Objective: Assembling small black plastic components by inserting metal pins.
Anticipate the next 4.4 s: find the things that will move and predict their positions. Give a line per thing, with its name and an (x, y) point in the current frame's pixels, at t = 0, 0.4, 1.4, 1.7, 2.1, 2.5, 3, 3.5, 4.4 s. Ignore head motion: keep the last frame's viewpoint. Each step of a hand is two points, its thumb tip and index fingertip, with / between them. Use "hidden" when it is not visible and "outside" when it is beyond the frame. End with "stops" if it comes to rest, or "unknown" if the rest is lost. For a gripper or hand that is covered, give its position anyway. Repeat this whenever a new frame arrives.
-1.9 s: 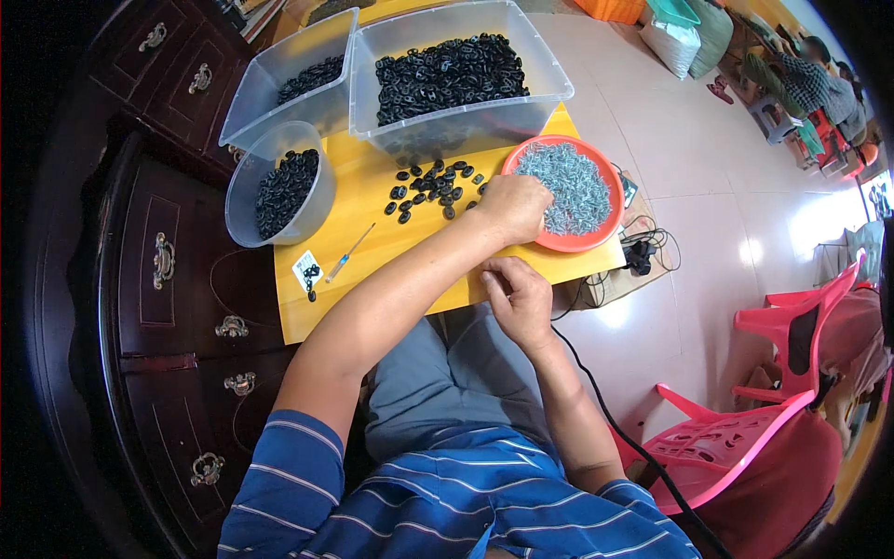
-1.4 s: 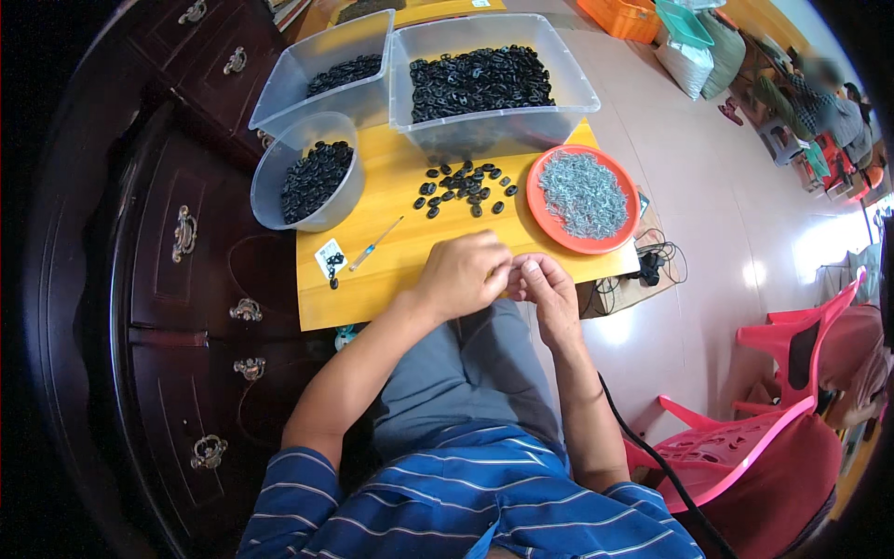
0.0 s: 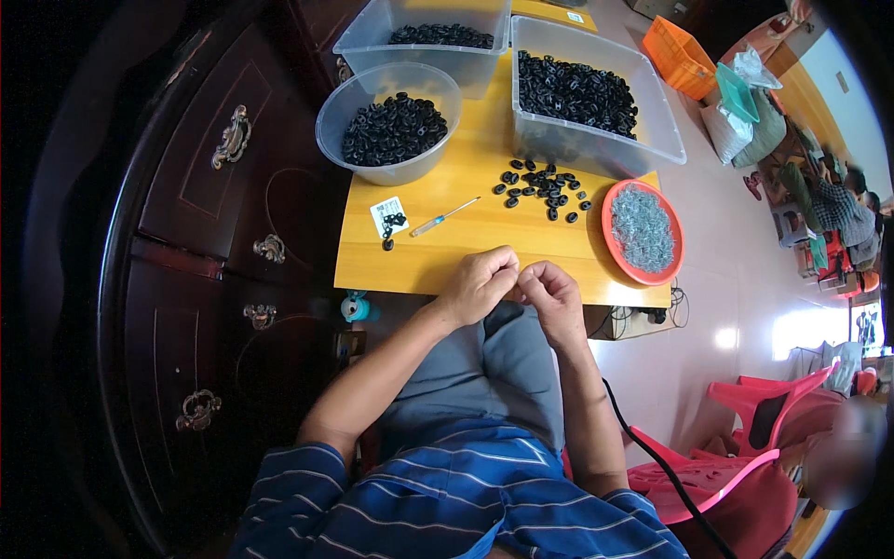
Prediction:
black oval plastic piece: (581, 194) (581, 194) (581, 194) (581, 194) (573, 193) (563, 191) (509, 243) (510, 245) (498, 252)
left hand: (515, 271)/(509, 278) (507, 263)/(505, 269) (483, 252)/(480, 257) (483, 253)/(479, 258) (483, 253)/(479, 258) (482, 255)/(478, 258) (483, 252)/(481, 257) (488, 253)/(484, 256) (489, 257)/(483, 258)
right hand: (523, 277)/(520, 282) (519, 264)/(517, 272) (614, 230)/(618, 231) (605, 218)/(607, 216) (574, 197)/(575, 194) (567, 194)/(570, 189) (510, 246)/(505, 239) (517, 238)/(508, 242) (505, 249)/(501, 250)

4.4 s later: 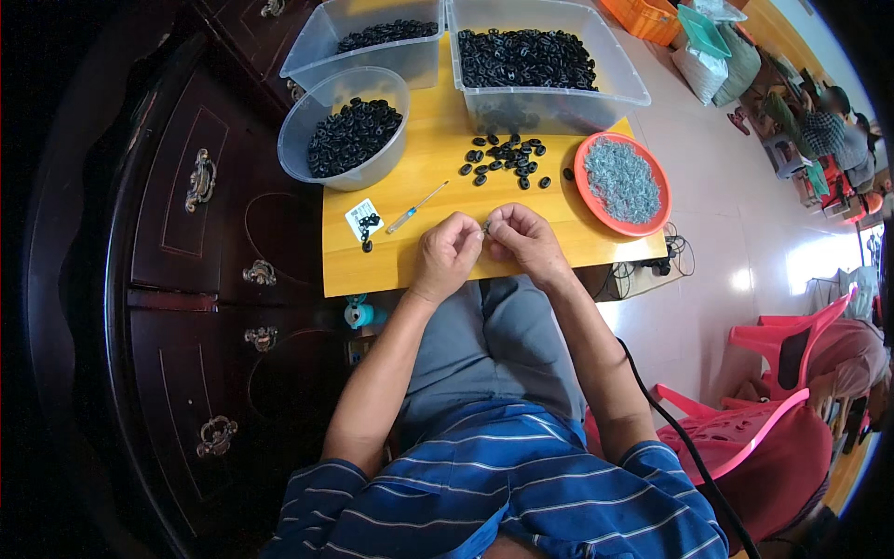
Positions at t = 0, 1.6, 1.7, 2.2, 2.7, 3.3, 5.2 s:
black oval plastic piece: (487, 226) (516, 215) (515, 215) (517, 215) (515, 217) (518, 213) (500, 224)
black oval plastic piece: (479, 180) (479, 181) (477, 181) (486, 218) (494, 257) hidden (469, 227)
left hand: (479, 234)/(473, 236) (484, 195)/(476, 182) (482, 189)/(475, 177) (474, 181)/(467, 179) (483, 222)/(489, 222) (470, 264)/(474, 259) (474, 236)/(476, 222)
right hand: (495, 222)/(491, 224) (522, 215)/(520, 213) (522, 215)/(520, 213) (523, 213)/(521, 211) (521, 216)/(520, 214) (524, 210)/(523, 208) (505, 224)/(503, 222)

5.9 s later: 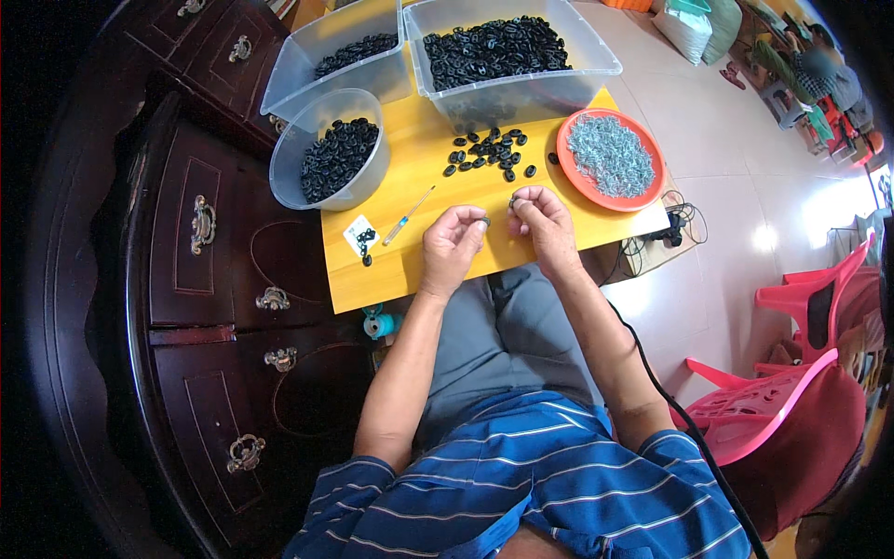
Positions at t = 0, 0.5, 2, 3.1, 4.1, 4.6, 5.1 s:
black oval plastic piece: (514, 204) (502, 192) (495, 218) (494, 221) (491, 228) stops
left hand: (481, 224)/(482, 216) (503, 243)/(507, 231) (487, 228)/(484, 208) (497, 240)/(490, 208) (494, 239)/(492, 220) (491, 239)/(493, 217) (490, 233)/(489, 212)
right hand: (516, 204)/(513, 201) (507, 193)/(506, 188) (502, 218)/(499, 214) (498, 220)/(494, 225) stops

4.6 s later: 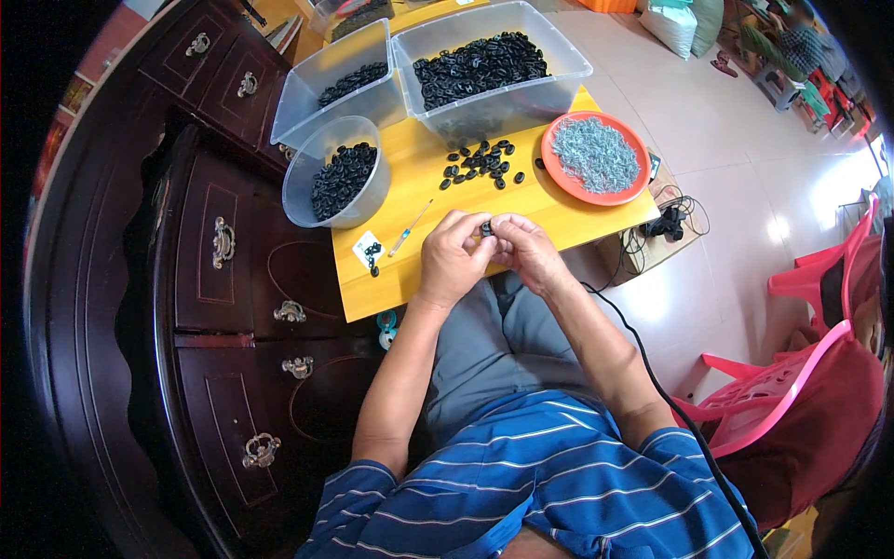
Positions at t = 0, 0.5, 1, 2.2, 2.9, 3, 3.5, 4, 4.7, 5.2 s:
left hand: (491, 241)/(490, 218) (489, 235)/(487, 214) (485, 233)/(482, 218) (484, 237)/(474, 211) (482, 240)/(482, 225) (481, 238)/(481, 224) (478, 241)/(479, 226) (477, 239)/(479, 225) (461, 267)/(461, 265) (393, 153)/(389, 137)
right hand: (497, 221)/(491, 227) (498, 224)/(492, 229) (495, 227)/(490, 235) (495, 224)/(489, 231) (491, 228)/(485, 235) (489, 229)/(485, 237) (487, 229)/(484, 238) (487, 230)/(484, 238) (493, 232)/(491, 239) (507, 208)/(506, 214)

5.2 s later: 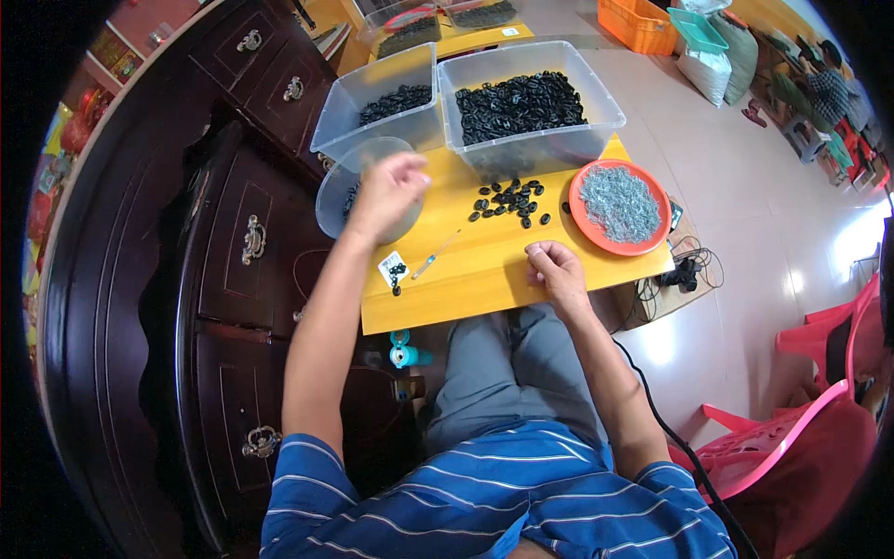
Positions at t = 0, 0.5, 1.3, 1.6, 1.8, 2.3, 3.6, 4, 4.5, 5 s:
black oval plastic piece: (487, 214) (511, 209) (511, 224) (505, 233) (515, 229) hidden hidden hidden (509, 234) (509, 234)
left hand: (426, 180)/(424, 162) (514, 217)/(510, 207) (507, 222)/(505, 221) (498, 224)/(499, 221) (509, 229)/(509, 229) (533, 250)/(535, 246) (583, 244)/(591, 232) (586, 244)/(589, 237) (587, 249)/(585, 244) (555, 282)/(556, 277)
right hand: (532, 248)/(530, 254) (529, 253)/(525, 256) (528, 252)/(524, 258) (526, 252)/(523, 258) (528, 250)/(525, 255) (546, 252)/(540, 261) (581, 275)/(579, 274) (582, 276)/(580, 275) (584, 276)/(582, 276) (566, 280)/(563, 286)

